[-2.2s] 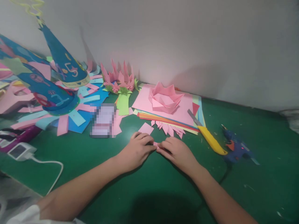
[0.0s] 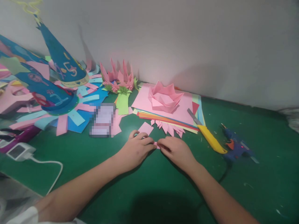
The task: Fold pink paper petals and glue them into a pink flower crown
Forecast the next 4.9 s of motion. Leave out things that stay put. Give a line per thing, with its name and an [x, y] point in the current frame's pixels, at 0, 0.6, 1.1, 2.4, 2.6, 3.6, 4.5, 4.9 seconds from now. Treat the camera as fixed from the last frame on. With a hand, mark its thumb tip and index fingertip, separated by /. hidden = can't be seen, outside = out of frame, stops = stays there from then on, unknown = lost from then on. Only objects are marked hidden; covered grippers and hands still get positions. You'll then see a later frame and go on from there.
right hand: [160, 145]/[159, 148] [164, 146]/[165, 151] [161, 147]/[161, 149] [159, 147]/[155, 146] [160, 146]/[157, 147] [159, 143]/[160, 147] [159, 144]/[161, 146] [161, 144]/[160, 143]

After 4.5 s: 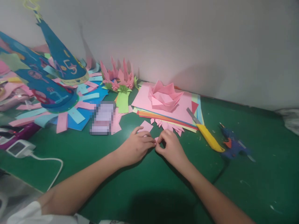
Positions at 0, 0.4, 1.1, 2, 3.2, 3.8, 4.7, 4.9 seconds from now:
right hand: [159, 143]/[160, 145] [160, 142]/[159, 142] [160, 140]/[153, 139] [160, 142]/[158, 145] [160, 143]/[156, 146] [159, 144]/[157, 147] [161, 143]/[159, 145] [161, 144]/[159, 145]

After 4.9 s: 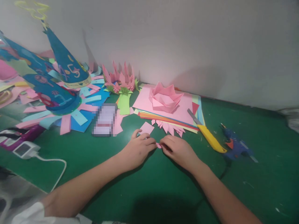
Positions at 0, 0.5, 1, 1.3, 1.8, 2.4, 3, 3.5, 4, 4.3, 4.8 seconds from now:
left hand: [149, 147]/[156, 148] [149, 149]/[157, 148] [152, 149]/[161, 146] [152, 149]/[162, 146] [151, 149]/[161, 146] [153, 149]/[161, 147] [152, 149]/[162, 147] [151, 150]/[162, 145] stops
right hand: [163, 145]/[161, 146] [164, 145]/[165, 151] [166, 145]/[165, 147] [166, 144]/[165, 146] [165, 142]/[164, 144] [165, 142]/[164, 144] stops

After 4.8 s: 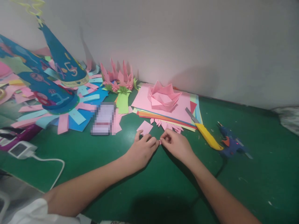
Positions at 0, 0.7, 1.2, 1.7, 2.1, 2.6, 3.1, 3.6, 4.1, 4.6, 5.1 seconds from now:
left hand: [150, 148]/[160, 142] [152, 144]/[156, 145] [155, 141]/[154, 143] [155, 141]/[155, 142] [156, 141]/[154, 141] [155, 141]/[154, 140] [154, 139]/[154, 141] [158, 141]/[154, 145] [157, 144]/[153, 145] [157, 145]/[153, 145] [155, 146]/[153, 146]
right hand: [163, 139]/[163, 141] [159, 144]/[157, 146] [159, 143]/[158, 145] [160, 142]/[159, 144] [159, 141]/[158, 141] [159, 141]/[158, 143] [158, 141]/[157, 140] [157, 142]/[159, 144] [156, 142]/[159, 146] [156, 141]/[161, 146] [158, 141]/[159, 146]

